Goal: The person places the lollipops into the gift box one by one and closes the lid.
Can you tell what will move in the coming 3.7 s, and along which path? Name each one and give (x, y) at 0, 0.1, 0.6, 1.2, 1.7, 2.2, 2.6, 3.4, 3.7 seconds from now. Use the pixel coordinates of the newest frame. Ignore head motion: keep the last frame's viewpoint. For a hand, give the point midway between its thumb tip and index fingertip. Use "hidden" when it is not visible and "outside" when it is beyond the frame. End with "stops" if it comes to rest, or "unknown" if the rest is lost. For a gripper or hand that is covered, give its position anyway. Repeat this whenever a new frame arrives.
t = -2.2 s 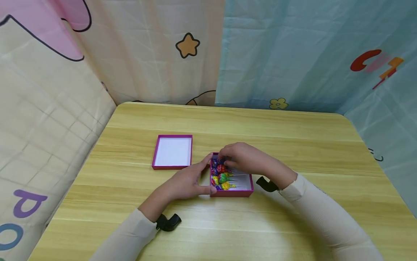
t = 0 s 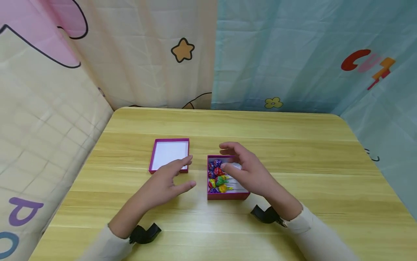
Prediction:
magenta square box lid: (170, 155) (170, 155) (170, 155) (170, 155) (171, 154) (170, 153) (168, 147) (170, 138) (180, 138)
left hand: (193, 170) (186, 168) (151, 157) (146, 156) (152, 158) (151, 155) (147, 150) (152, 144) (160, 142)
right hand: (218, 157) (212, 158) (184, 170) (176, 170) (177, 168) (177, 165) (180, 158) (189, 146) (204, 143)

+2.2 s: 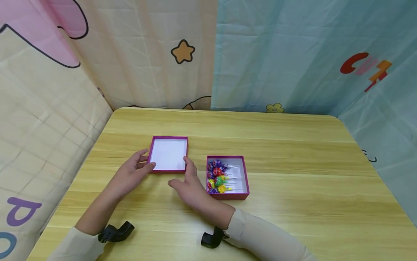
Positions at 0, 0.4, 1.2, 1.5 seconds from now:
magenta square box lid: (168, 154) (167, 148) (169, 139) (179, 139)
left hand: (149, 156) (146, 151) (150, 145) (158, 144)
right hand: (175, 167) (178, 160) (187, 148) (202, 145)

